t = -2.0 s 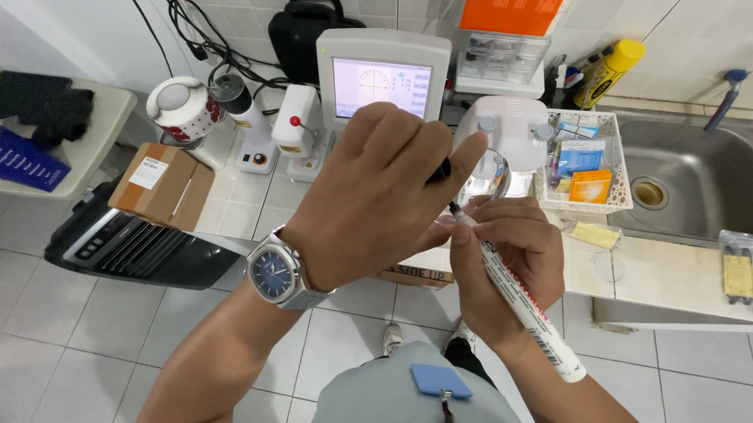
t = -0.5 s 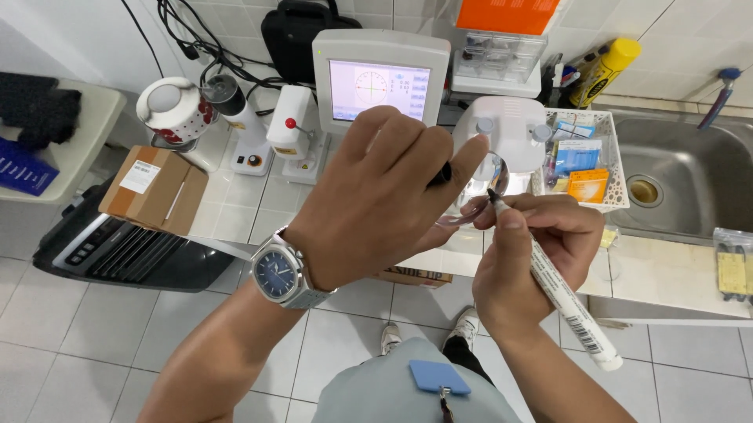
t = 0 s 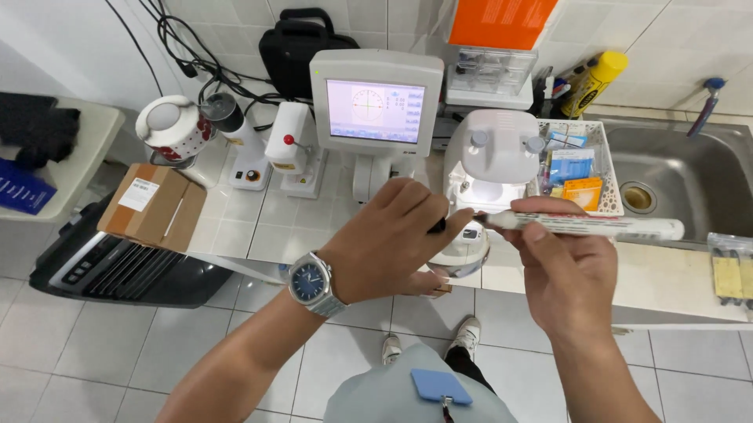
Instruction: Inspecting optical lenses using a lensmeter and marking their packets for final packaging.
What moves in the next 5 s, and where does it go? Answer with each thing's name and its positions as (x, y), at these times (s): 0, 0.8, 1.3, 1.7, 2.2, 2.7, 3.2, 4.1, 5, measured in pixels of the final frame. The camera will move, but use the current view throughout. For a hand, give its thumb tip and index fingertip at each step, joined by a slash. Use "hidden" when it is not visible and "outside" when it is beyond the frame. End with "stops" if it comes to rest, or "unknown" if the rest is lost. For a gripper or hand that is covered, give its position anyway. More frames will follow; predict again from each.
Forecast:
white marker pen: (582, 224) (588, 231) (634, 68) (571, 73) stops
black marker cap: (438, 226) (524, 231) hidden hidden hidden hidden hidden hidden hidden
clear round lens: (461, 250) (490, 247) (500, 246) (502, 264) (517, 245) (512, 258) (549, 264) (465, 258) (465, 258)
clear round lens: (605, 272) (605, 272) (605, 272) (605, 272) (605, 272) (605, 272) (605, 272) (601, 272) (365, 215)
left hand: (443, 273)/(460, 215) (538, 317)/(536, 254) (510, 277)/(479, 236) (512, 283)/(468, 253) (515, 270)/(498, 230) (488, 278)/(502, 245) (439, 321)/(436, 276) (392, 349)/(382, 325) (353, 205)/(354, 200)
right hand: (532, 226)/(528, 209) (558, 231)/(557, 220) (621, 74)/(620, 72) (588, 69)/(580, 61) (544, 232)/(539, 212) (488, 276)/(506, 242) (526, 275)/(552, 262) (572, 272)/(607, 263) (375, 220)/(397, 187)

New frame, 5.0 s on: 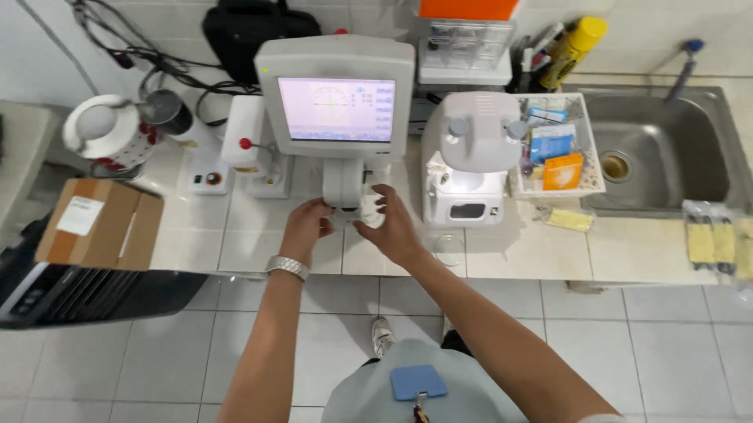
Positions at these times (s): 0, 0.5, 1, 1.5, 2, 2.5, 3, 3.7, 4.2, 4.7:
right hand: (356, 224)/(376, 186) (345, 215)/(364, 192) (376, 208)/(381, 187) (366, 201)/(363, 186) (367, 202)/(361, 186) (363, 208)/(363, 188) (359, 209)/(362, 189) (362, 209)/(365, 191) stops

